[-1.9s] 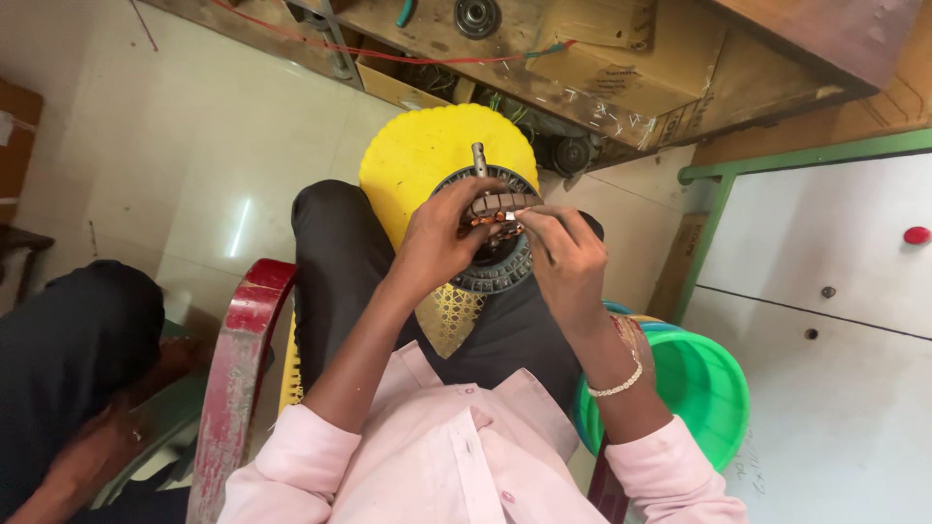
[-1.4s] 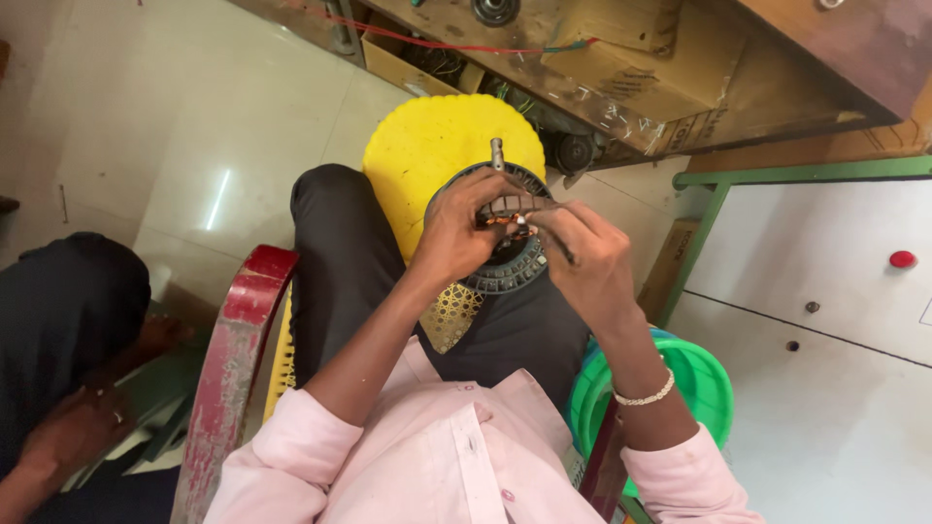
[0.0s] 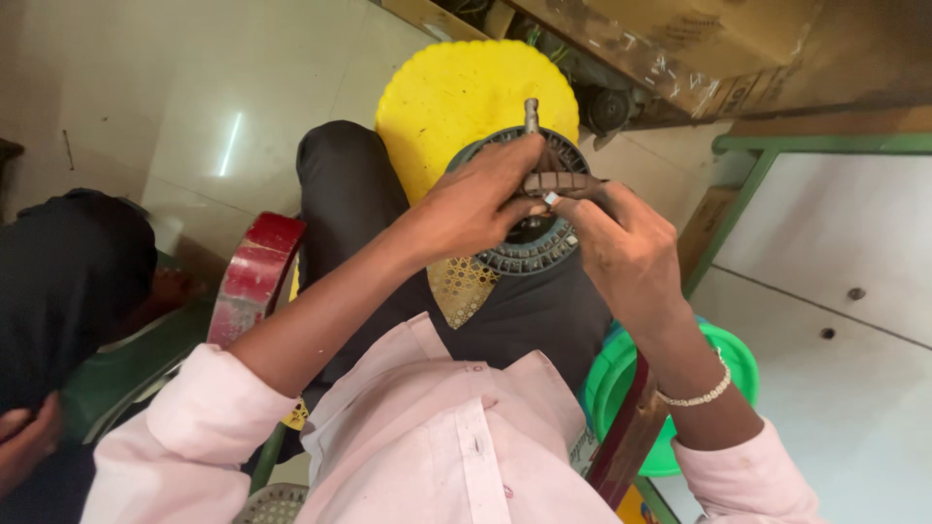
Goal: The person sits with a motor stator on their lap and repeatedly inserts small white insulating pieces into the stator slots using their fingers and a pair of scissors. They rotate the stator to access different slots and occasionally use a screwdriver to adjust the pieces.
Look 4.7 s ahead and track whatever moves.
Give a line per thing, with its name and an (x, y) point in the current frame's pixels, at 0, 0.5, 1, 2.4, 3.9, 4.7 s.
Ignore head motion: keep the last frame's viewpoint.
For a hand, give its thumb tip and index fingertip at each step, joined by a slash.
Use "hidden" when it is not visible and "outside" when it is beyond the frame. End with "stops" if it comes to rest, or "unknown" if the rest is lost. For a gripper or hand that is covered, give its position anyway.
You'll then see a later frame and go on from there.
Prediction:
left hand: (542, 208)/(539, 167) (541, 203)/(531, 169) (543, 201)/(537, 164) (538, 199)/(540, 143) (525, 196)/(531, 154) (537, 225)/(532, 175)
right hand: (575, 213)/(560, 197) (573, 203)/(557, 194) (568, 197)/(551, 185) (557, 206)/(545, 192) (568, 199)/(550, 185) (546, 210)/(555, 197)

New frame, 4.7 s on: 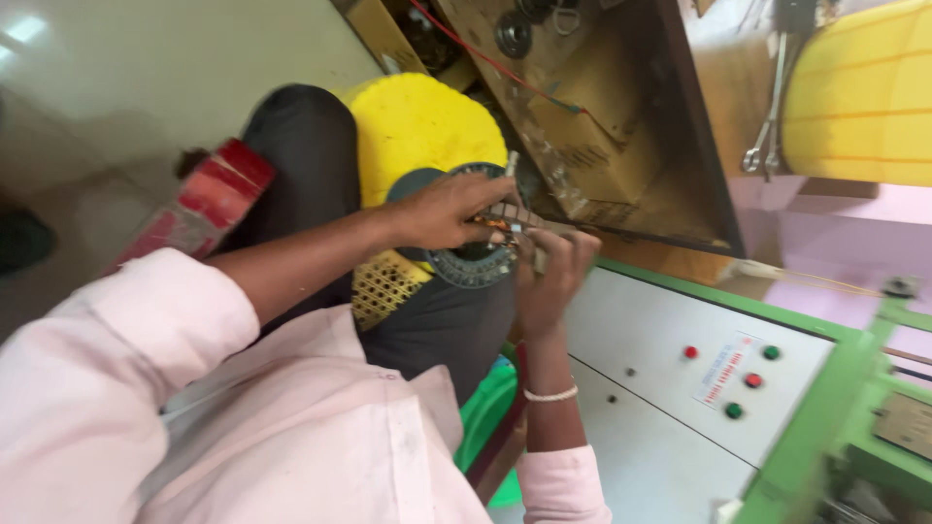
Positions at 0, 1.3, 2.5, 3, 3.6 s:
copper-wound stator with shaft: (505, 220) (501, 246) (522, 212) (531, 215) (531, 207)
left hand: (503, 244)/(514, 205) (485, 267)/(494, 235) (517, 230)/(537, 189) (533, 226)/(544, 198) (509, 225)/(546, 200)
right hand: (521, 235)/(538, 228) (500, 262)/(519, 246) (529, 238)/(541, 223) (533, 235)/(560, 232) (522, 240)/(538, 219)

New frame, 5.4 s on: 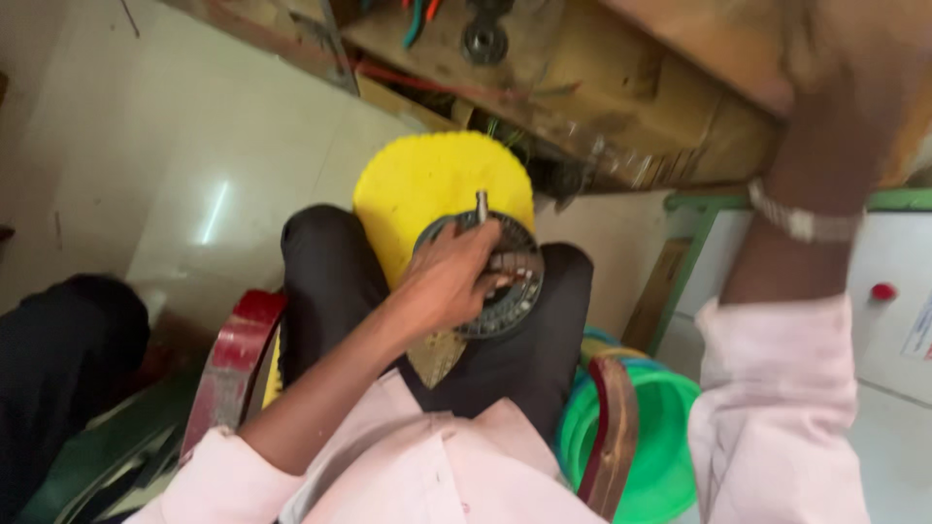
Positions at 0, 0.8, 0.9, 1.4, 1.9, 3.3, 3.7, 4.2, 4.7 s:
copper-wound stator with shaft: (499, 266) (491, 252) (493, 251) (498, 261) (495, 243) (491, 252) stops
small white insulating piece: hidden hidden hidden hidden hidden outside outside (587, 132) (637, 199)
green-handled screwdriver: hidden (594, 262) (585, 255) (565, 284) (704, 34) outside stops
steel scissors: (805, 49) (805, 49) (805, 49) (805, 49) (805, 49) outside (891, 100) (701, 260) (664, 278)
left hand: (493, 284)/(484, 254) (507, 285)/(505, 246) (505, 287)/(514, 243) (497, 280)/(516, 256) (501, 280)/(504, 230) outside outside (577, 126)/(579, 119) (640, 182)/(632, 185)
right hand: (793, 31)/outside (568, 264)/(622, 226) (558, 260)/(605, 223) (547, 277)/(589, 254) (670, 71)/(708, 35) (816, 46)/(893, 8) (818, 155)/(905, 93) (647, 308)/(622, 270) (588, 329)/(570, 281)

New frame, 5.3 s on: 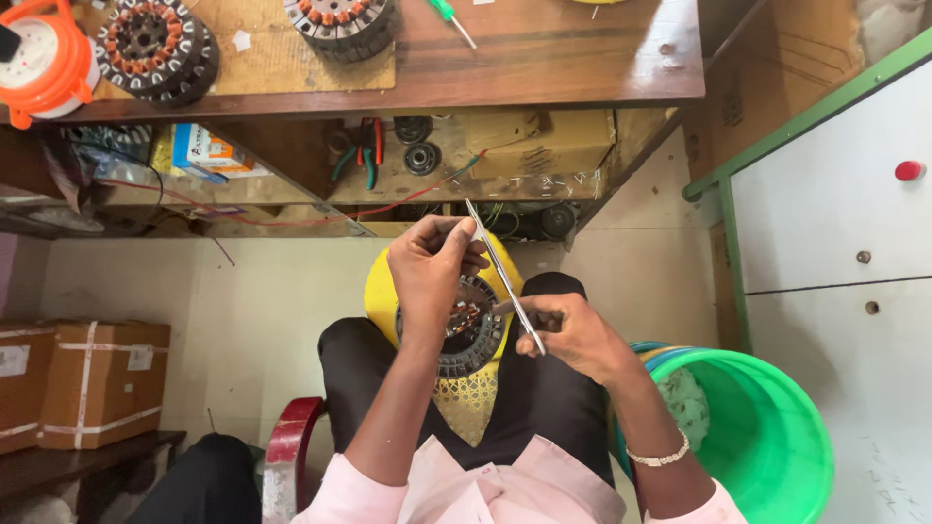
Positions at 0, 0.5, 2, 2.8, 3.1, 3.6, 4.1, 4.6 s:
small white insulating piece: (476, 233) (451, 235) (461, 257) (457, 259) (441, 253) (433, 351) hidden hidden
steel scissors: (505, 282) (515, 265) (491, 297) (487, 297) (494, 281) (598, 36) (590, 39) (590, 39)
left hand: (466, 220)/(472, 223) (448, 242)/(448, 240) (453, 251)/(457, 249) (450, 251)/(454, 253) (429, 250)/(433, 246) (427, 356)/(429, 350) (470, 344)/(473, 344) (474, 353)/(474, 347)
right hand: (516, 346)/(497, 314) (510, 330)/(503, 301) (503, 364)/(484, 334) (495, 364)/(489, 346) (504, 340)/(503, 325) (614, 101)/(642, 62) (489, 295)/(484, 272) (481, 350)/(487, 346)

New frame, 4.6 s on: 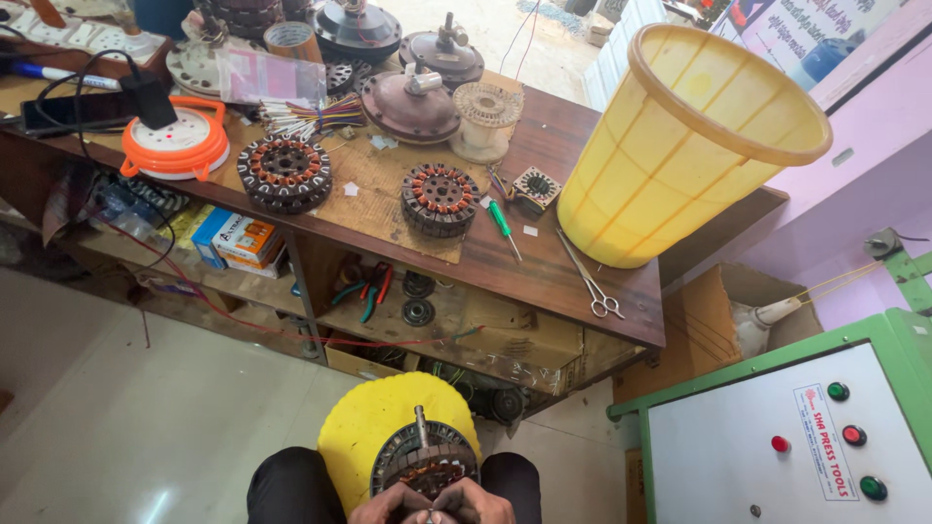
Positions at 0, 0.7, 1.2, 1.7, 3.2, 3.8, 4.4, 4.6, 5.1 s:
copper-wound stator with shaft: (431, 469) (431, 469) (431, 469) (431, 469) (431, 469) (431, 469) (435, 450) stops
small white insulating piece: hidden (425, 517) (417, 500) (425, 500) outside outside (438, 468) stops
left hand: (425, 507)/(423, 501) (412, 515)/(410, 508) (411, 509)/(407, 493) (416, 506)/(413, 494) outside outside (424, 464)/(427, 430) (425, 465)/(428, 423) (425, 461)/(431, 433)
right hand: (442, 503)/(445, 501) (436, 515)/(434, 508) (427, 494)/(427, 494) (433, 501)/(434, 493) outside outside (444, 466)/(448, 466) stops

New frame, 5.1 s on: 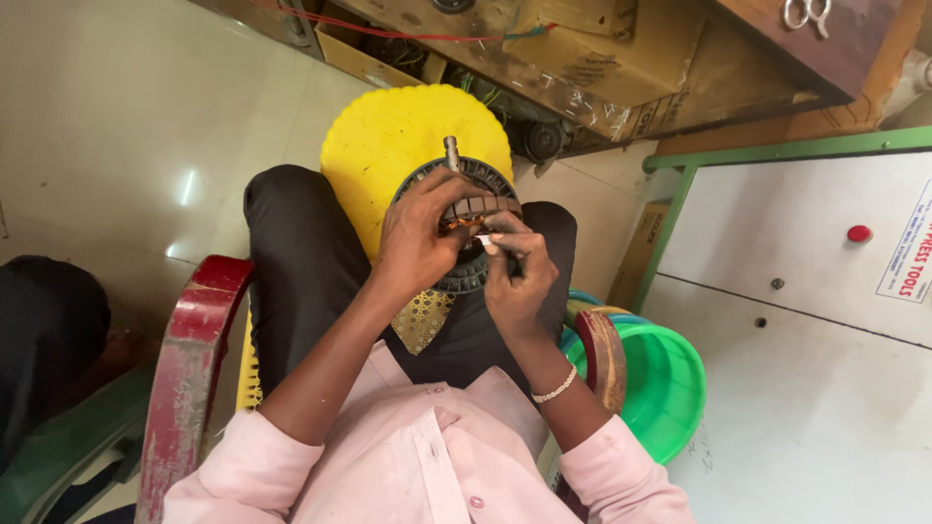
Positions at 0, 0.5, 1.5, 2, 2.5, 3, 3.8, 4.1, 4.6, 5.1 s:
copper-wound stator with shaft: (469, 214) (477, 216) (476, 212) (472, 215) (472, 213) (486, 254) (471, 262) (470, 265) (468, 261) (473, 229)
small white insulating piece: (484, 240) (508, 229) (486, 228) (475, 227) (484, 248) (492, 266) hidden hidden hidden hidden
left hand: (469, 231)/(481, 198) (476, 234)/(481, 202) (474, 233)/(481, 194) (474, 234)/(504, 188) (471, 238)/(502, 191) (480, 287)/(498, 227) (475, 284)/(461, 255) (473, 291)/(459, 263) (472, 283)/(458, 257) (483, 239)/(472, 208)
right hand: (491, 238)/(502, 239) (511, 234)/(519, 232) (499, 234)/(500, 223) (495, 236)/(485, 225) (483, 237)/(473, 226) (487, 273)/(505, 232) (492, 283)/(489, 249) (491, 288)/(491, 256) (489, 283)/(491, 251) (494, 242)/(507, 200)

